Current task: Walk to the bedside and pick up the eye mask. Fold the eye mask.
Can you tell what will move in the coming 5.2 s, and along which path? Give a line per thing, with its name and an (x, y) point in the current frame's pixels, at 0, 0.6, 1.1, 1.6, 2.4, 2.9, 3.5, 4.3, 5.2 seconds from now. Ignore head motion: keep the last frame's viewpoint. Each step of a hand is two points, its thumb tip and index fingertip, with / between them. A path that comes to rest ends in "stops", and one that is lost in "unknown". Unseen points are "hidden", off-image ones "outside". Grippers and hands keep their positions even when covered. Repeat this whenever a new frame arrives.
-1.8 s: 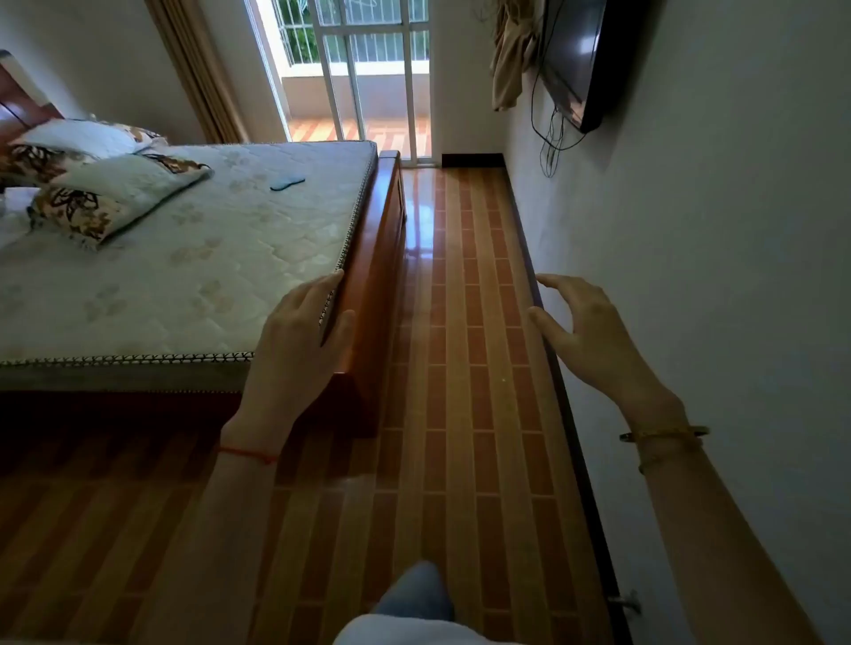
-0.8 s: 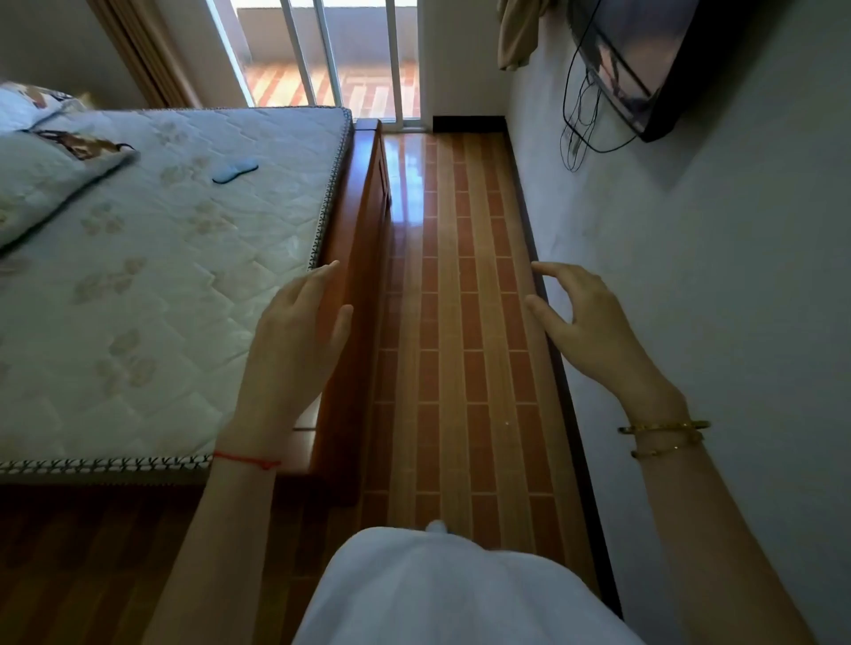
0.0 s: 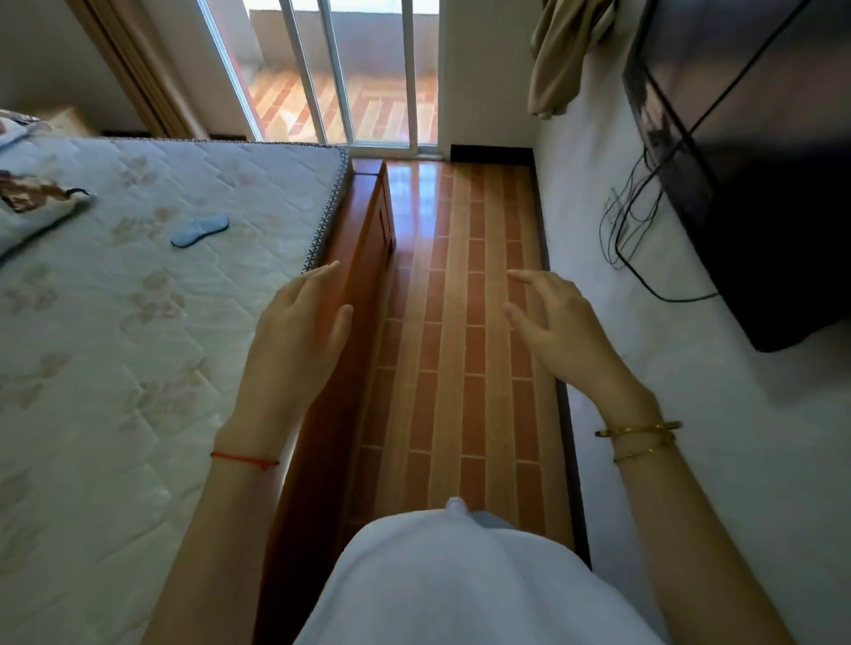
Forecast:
blue eye mask: (199, 230) (199, 230) (199, 230) (199, 230) (199, 230) (199, 230) (199, 230) (199, 217) (249, 255)
left hand: (345, 307)/(334, 263) (327, 171)/(314, 149) (284, 96)/(268, 81) (258, 82)/(235, 75) (222, 102)/(201, 101) (173, 141)/(154, 136) (208, 215)/(198, 209) (203, 202)/(200, 202) (250, 257)/(244, 255)
right hand: (505, 303)/(509, 270) (425, 162)/(423, 149) (356, 84)/(351, 76) (308, 69)/(297, 65) (260, 81)/(247, 81) (212, 119)/(209, 122) (216, 198)/(217, 202) (217, 200)/(217, 204) (253, 228)/(247, 230)

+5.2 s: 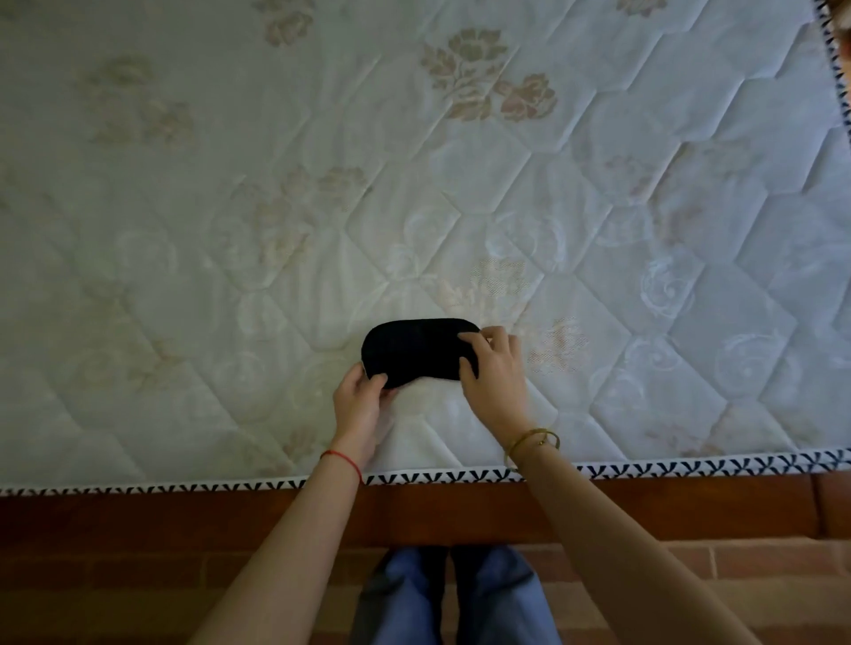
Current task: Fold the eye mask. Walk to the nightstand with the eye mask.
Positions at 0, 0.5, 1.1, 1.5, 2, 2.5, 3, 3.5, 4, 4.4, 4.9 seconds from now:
blue eye mask: (420, 348) (434, 340) (459, 350) (457, 347) (459, 347) (461, 348) (477, 361) (534, 557) outside outside hidden
left hand: (386, 377)/(392, 360) (403, 373)/(401, 353) (440, 366)/(442, 322) (445, 365)/(419, 315) (435, 368)/(431, 346) (440, 366)/(431, 343) (447, 390)/(434, 353) outside/(468, 541) outside unknown
right hand: (468, 355)/(466, 336) (440, 369)/(430, 345) (476, 360)/(477, 322) (482, 361)/(491, 324) (484, 366)/(483, 355) (494, 342)/(495, 339) (518, 368)/(518, 358) (632, 620)/(607, 554) outside unknown

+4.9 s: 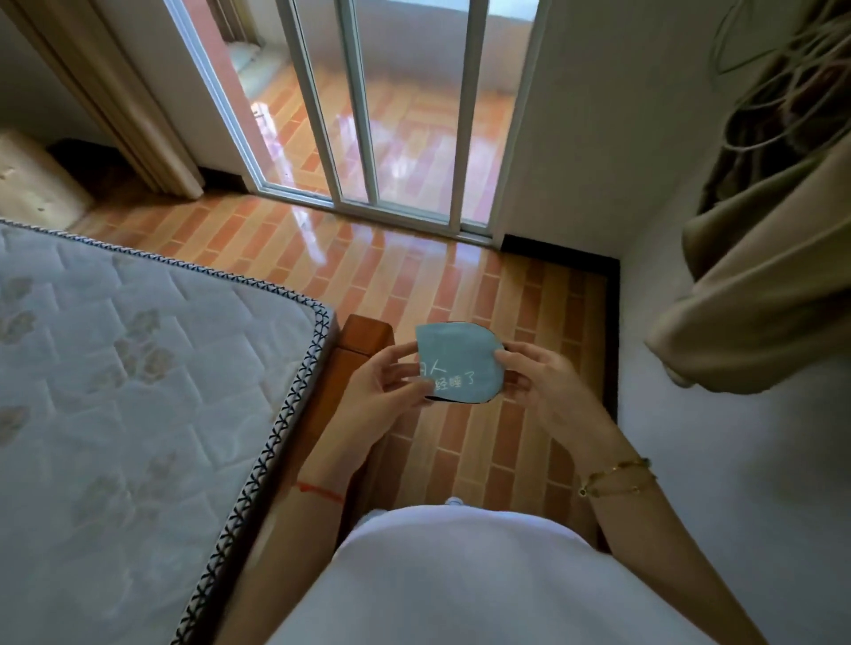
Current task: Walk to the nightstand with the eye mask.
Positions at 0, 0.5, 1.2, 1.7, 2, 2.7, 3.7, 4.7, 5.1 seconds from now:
blue eye mask: (459, 362) (505, 250) (435, 96) (376, 52) (353, 35) (315, 25) (131, 0) outside outside
left hand: (435, 386)/(426, 347) (485, 266)/(476, 241) (423, 108)/(411, 94) (374, 65)/(353, 59) (355, 46)/(332, 45) (320, 36)/(295, 37) (132, 6)/(111, 12) outside outside
right hand: (494, 350)/(488, 346) (535, 245)/(531, 242) (455, 89)/(453, 89) (388, 45)/(387, 40) (361, 25)/(359, 22) (321, 11)/(318, 14) outside outside outside

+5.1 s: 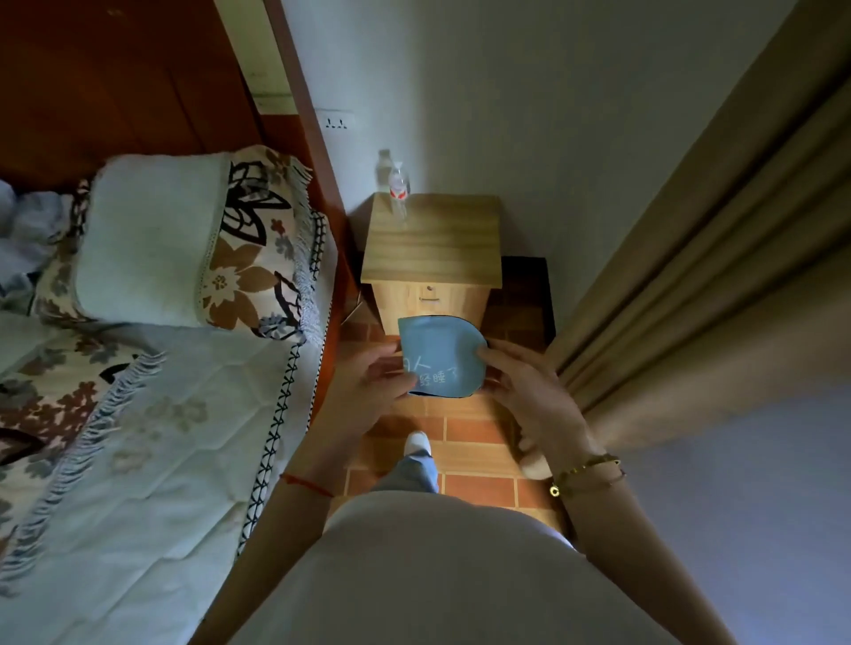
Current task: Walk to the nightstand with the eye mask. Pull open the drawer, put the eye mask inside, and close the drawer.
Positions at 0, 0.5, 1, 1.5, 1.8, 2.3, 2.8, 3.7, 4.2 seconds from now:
blue eye mask: (441, 355) (422, 249) (447, 212) (447, 236) (438, 283) (431, 322) (427, 333) (437, 320) (438, 323)
left hand: (414, 379)/(418, 351) (395, 265)/(396, 242) (424, 225)/(424, 205) (429, 248)/(428, 231) (424, 293)/(424, 277) (419, 331)/(418, 318) (414, 340)/(415, 329) (423, 304)/(425, 307) (423, 309)/(423, 311)
right hand: (476, 346)/(473, 341) (451, 249)/(449, 241) (474, 212)/(471, 208) (470, 234)/(467, 227) (457, 282)/(454, 277) (445, 321)/(441, 319) (440, 333)/(436, 331) (448, 321)/(446, 320) (450, 323)/(447, 322)

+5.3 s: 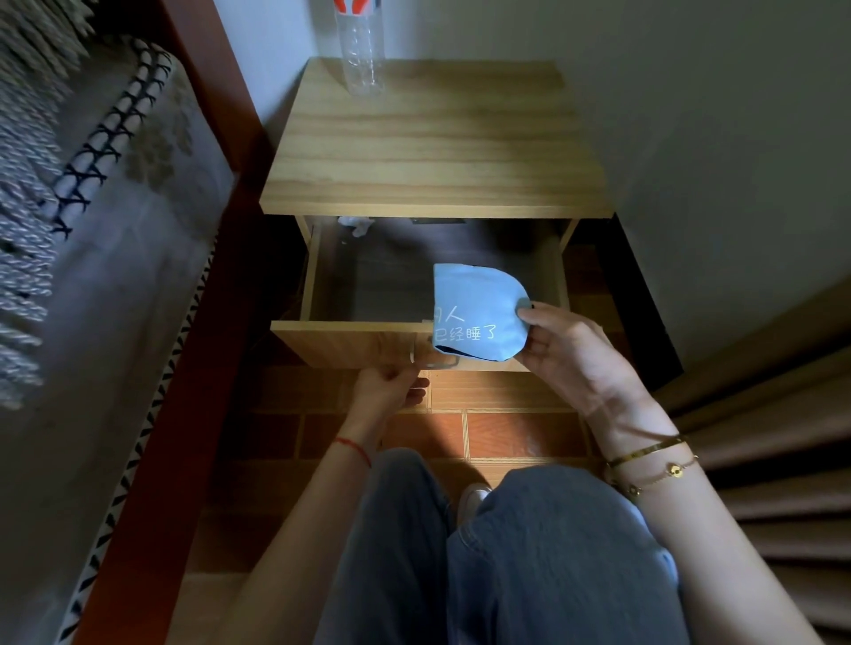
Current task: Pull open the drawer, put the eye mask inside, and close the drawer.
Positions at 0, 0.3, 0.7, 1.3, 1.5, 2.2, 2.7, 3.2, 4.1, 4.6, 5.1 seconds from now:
blue eye mask: (479, 311) (470, 305) (453, 267) (447, 256) (446, 262) (438, 276) (437, 276) (437, 274) (437, 274) (437, 274) hidden
wooden nightstand drawer with lock: (428, 348) (428, 348) (428, 348) (428, 348) (428, 348) (428, 348) (428, 348) (428, 348) (436, 350) (440, 330) (440, 283)
left hand: (419, 364)/(420, 370) (406, 326)/(423, 337) (421, 289)/(416, 262) (425, 282)/(413, 260) (426, 284)/(417, 262) (421, 299)/(413, 268) (413, 299)/(409, 277) (402, 287)/(404, 270) (409, 355)/(407, 351) (401, 314)/(408, 320) (401, 264)/(409, 271)
right hand: (517, 311)/(504, 304) (508, 305)/(494, 299) (490, 270)/(477, 266) (471, 258)/(471, 256) (469, 267)/(473, 265) (462, 286)/(459, 262) (461, 284)/(466, 266) (477, 271)/(485, 258) (472, 350)/(483, 350) (480, 317)/(501, 335) (472, 266)/(481, 258)

